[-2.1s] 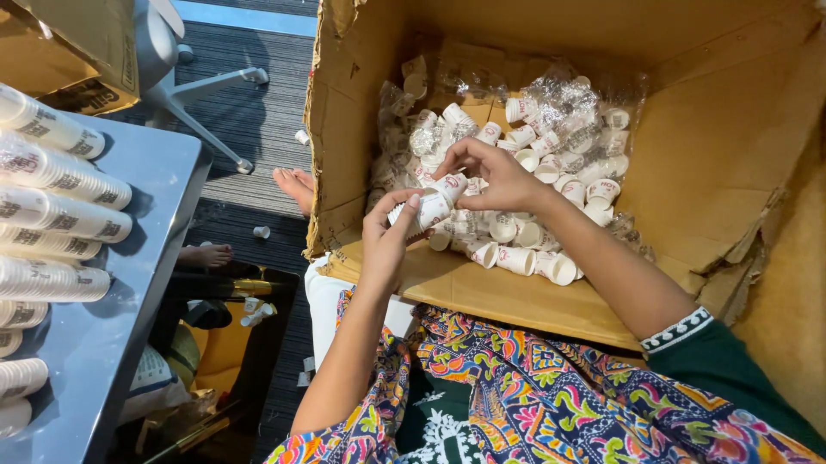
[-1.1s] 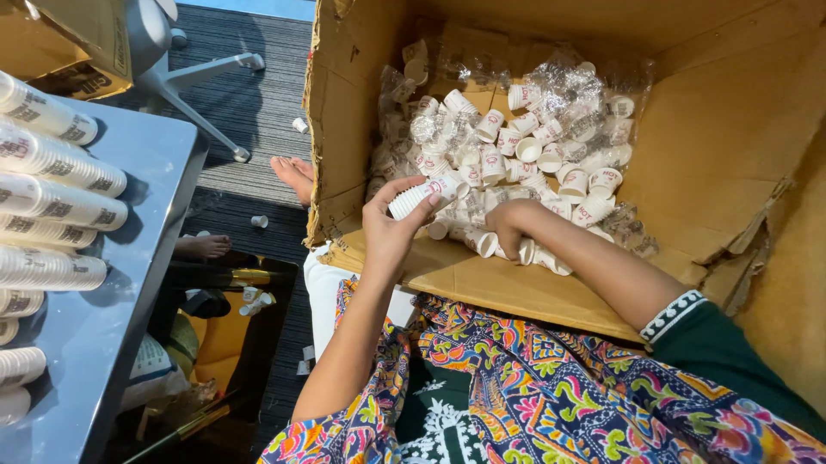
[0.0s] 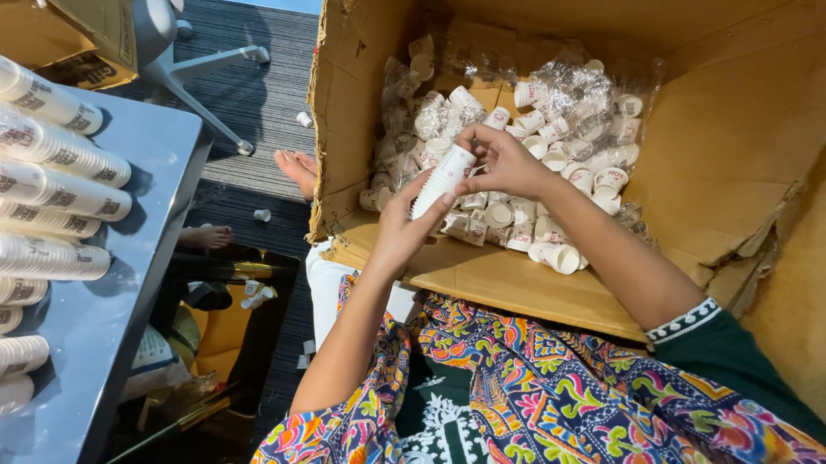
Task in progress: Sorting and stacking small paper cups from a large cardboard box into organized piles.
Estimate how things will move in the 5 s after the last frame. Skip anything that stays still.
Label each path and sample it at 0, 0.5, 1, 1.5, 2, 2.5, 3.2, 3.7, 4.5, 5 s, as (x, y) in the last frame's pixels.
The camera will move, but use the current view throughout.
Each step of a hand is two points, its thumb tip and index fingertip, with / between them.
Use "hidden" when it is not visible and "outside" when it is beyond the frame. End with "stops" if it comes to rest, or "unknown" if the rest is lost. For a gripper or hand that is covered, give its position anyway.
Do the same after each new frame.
stack of white paper cups: (441, 183) (435, 180) (466, 206) (448, 187) (441, 180) (437, 174) (440, 177) (455, 187) (454, 187) (460, 191)
small white paper cup: hidden hidden hidden hidden hidden hidden hidden (494, 108) (466, 144) hidden
small white paper cup: hidden hidden hidden hidden hidden hidden hidden (503, 160) (499, 173) (493, 131)
left hand: (449, 197)/(439, 171) (435, 178)/(437, 171) (467, 203)/(470, 193) (445, 188)/(431, 160) (436, 177)/(428, 138) (434, 172)/(424, 134) (437, 174)/(429, 136) (454, 187)/(451, 146) (452, 189)/(429, 148) (460, 196)/(456, 154)
right hand: (460, 188)/(465, 155) (501, 200)/(502, 197) (491, 152)/(498, 153) (469, 179)/(478, 161) (476, 163)/(475, 138) (454, 223)/(463, 187) (454, 221)/(445, 213) (496, 115)/(496, 95) (489, 153)/(475, 132) (500, 128)/(499, 111)

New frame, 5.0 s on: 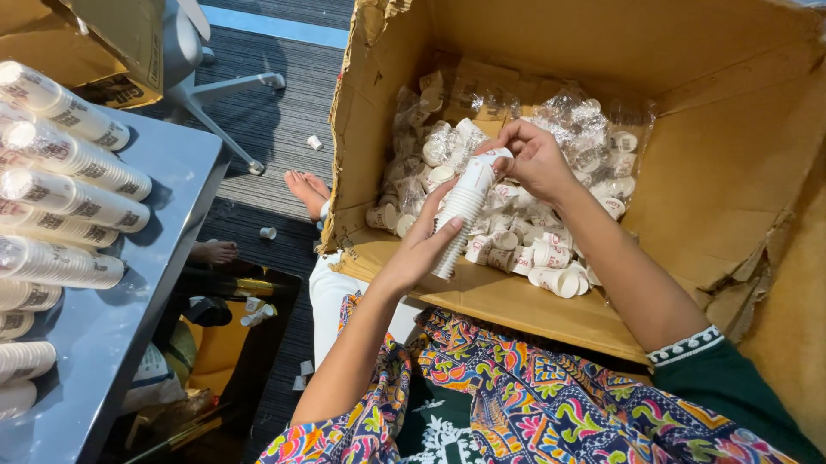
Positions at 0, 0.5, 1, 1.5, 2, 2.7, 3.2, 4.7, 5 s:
stack of white paper cups: (462, 217) (462, 219) (442, 205) (439, 202) (458, 216) (462, 221) (459, 216) (420, 182) (439, 176)
clear plastic sleeve: hidden hidden (483, 195) (497, 153) (491, 140) (480, 145) (470, 140) (420, 151) (439, 173)
small white paper cup: (494, 161) (476, 173) hidden hidden hidden hidden hidden hidden hidden
left hand: (461, 221)/(458, 182) (465, 223)/(455, 177) (441, 207)/(430, 172) (435, 205)/(426, 169) (453, 221)/(451, 179) (455, 227)/(459, 186) (450, 224)/(456, 188) (400, 200)/(408, 185) (412, 203)/(420, 204)
right hand: (501, 159)/(500, 143) (493, 157)/(460, 151) (484, 218)/(483, 206) (503, 151)/(516, 113) (521, 151)/(507, 132) (506, 149)/(510, 159) (498, 180)/(504, 170) (435, 245)/(435, 182) (462, 201)/(467, 179)

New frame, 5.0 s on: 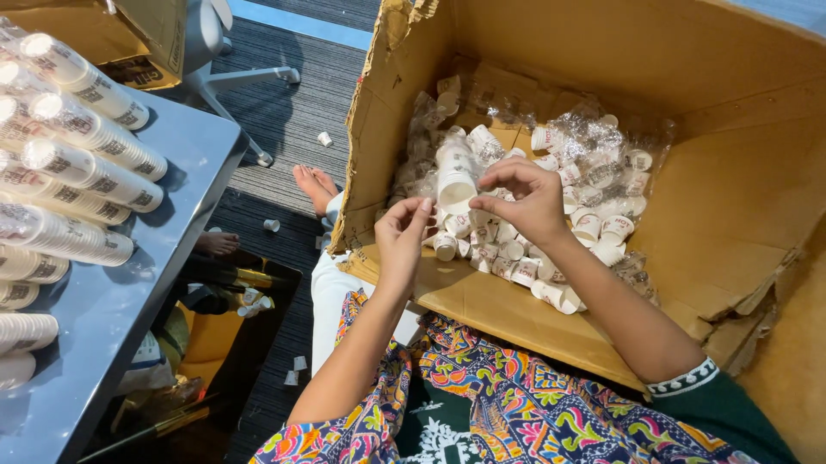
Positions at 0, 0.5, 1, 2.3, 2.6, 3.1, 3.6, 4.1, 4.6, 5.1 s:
stack of white paper cups: (454, 178) (459, 196) (475, 190) (426, 198) (419, 200) (410, 193) (129, 244) (38, 269) (50, 248) (50, 248)
clear plastic sleeve: (454, 175) (459, 196) (475, 193) (424, 196) (417, 198) (406, 191) (117, 246) (38, 269) (50, 248) (50, 248)
left hand: (425, 203)/(432, 204) (465, 229)/(463, 231) (488, 261)/(487, 263) (405, 196)/(397, 187) (412, 195)/(417, 189) (429, 209)/(418, 193) (182, 248)/(113, 241) (97, 281)/(44, 297) (328, 229)/(278, 220) (439, 244)/(437, 231)
right hand: (476, 204)/(483, 183) (481, 209)/(496, 195) (489, 191)/(500, 194) (461, 223)/(456, 211) (461, 230)/(446, 219) (458, 215)/(474, 213) (459, 225)/(459, 213) (452, 238)/(450, 226) (469, 278)/(439, 256) (463, 272)/(456, 257)

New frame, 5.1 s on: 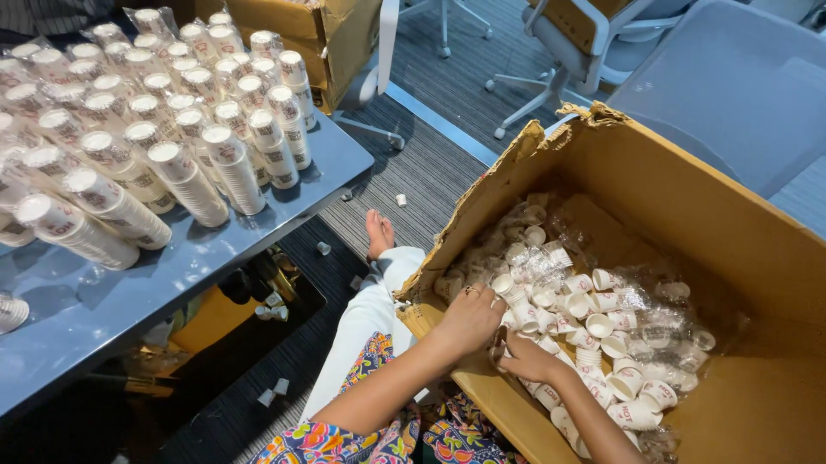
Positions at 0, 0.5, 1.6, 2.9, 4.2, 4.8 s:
stack of white paper cups: hidden (519, 299) (506, 281) (523, 285) (512, 286) (516, 300)
short bunch of paper cups: hidden hidden (559, 309) (575, 283) hidden hidden
left hand: (493, 320)/(496, 309) (521, 309)/(518, 277) (493, 281)/(502, 266) (508, 285)/(516, 269) (506, 290)/(506, 274) (521, 312)/(517, 287)
right hand: (499, 358)/(496, 342) (542, 299)/(538, 292) (573, 296)/(551, 288) (575, 294)/(585, 275) (519, 332)/(504, 316) (540, 316)/(524, 276)

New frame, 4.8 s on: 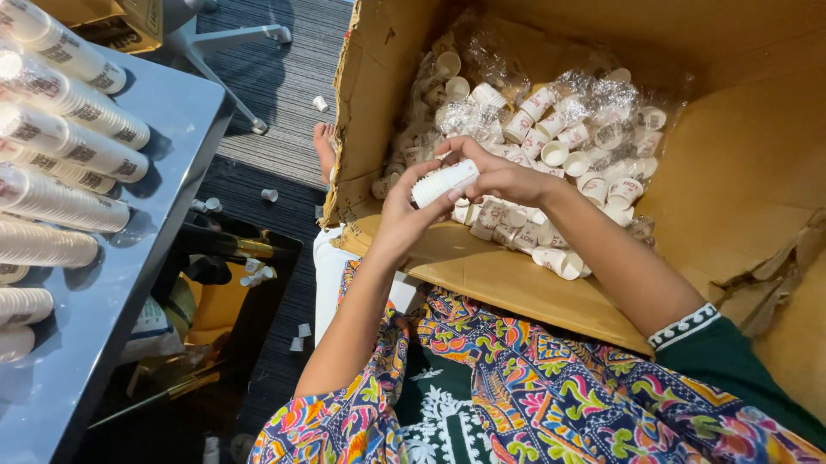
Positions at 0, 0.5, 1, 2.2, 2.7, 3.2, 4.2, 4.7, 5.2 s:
stack of white paper cups: (444, 183) (433, 179) (429, 183) (428, 183) (426, 183) (435, 188) (438, 188) (445, 207) (449, 202)
small white paper cup: hidden hidden hidden hidden hidden hidden (493, 157) (461, 163) hidden
left hand: (454, 194)/(442, 167) (439, 184)/(429, 169) (434, 187)/(425, 175) (436, 184)/(423, 157) (435, 183)/(425, 160) (434, 189)/(427, 163) (422, 175)/(430, 138) (441, 188)/(437, 184) (445, 186)/(449, 173)
right hand: (473, 189)/(442, 152) (493, 242)/(480, 234) (479, 190)/(474, 188) (459, 210)/(459, 182) (463, 220)/(451, 198) (469, 169)/(469, 157) (467, 162)/(493, 136) (470, 156)/(451, 125) (476, 153)/(473, 102)

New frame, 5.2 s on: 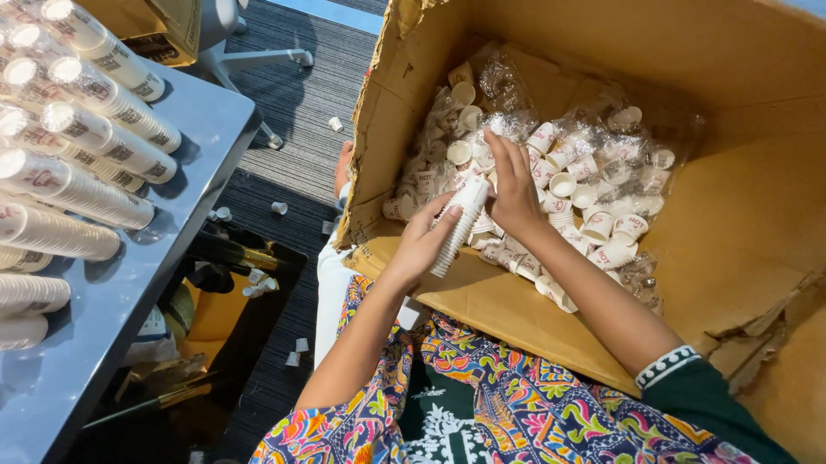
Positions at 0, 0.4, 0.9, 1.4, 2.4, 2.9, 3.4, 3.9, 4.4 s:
stack of white paper cups: (460, 226) (455, 225) (459, 227) (456, 218) (463, 229) (463, 227) (464, 225) (466, 222) (480, 237)
clear plastic sleeve: hidden hidden hidden hidden (505, 136) (508, 120) (501, 113) (531, 167) (512, 180)
small white paper cup: hidden hidden (481, 163) (494, 141) hidden hidden hidden hidden hidden
left hand: (457, 209)/(460, 197) (451, 208)/(455, 199) (453, 209)/(457, 199) (455, 207)/(455, 186) (468, 218)/(458, 177) (470, 218)/(458, 175) (472, 216)/(462, 173) (473, 213)/(466, 174) (485, 231)/(493, 187)
right hand: (488, 180)/(489, 133) (492, 234)/(468, 214) (486, 175)/(486, 167) (503, 151)/(498, 133) (510, 160)/(511, 138) (535, 139)/(520, 114) (522, 105)/(524, 105) (551, 178)/(556, 180) (507, 177)/(504, 171)

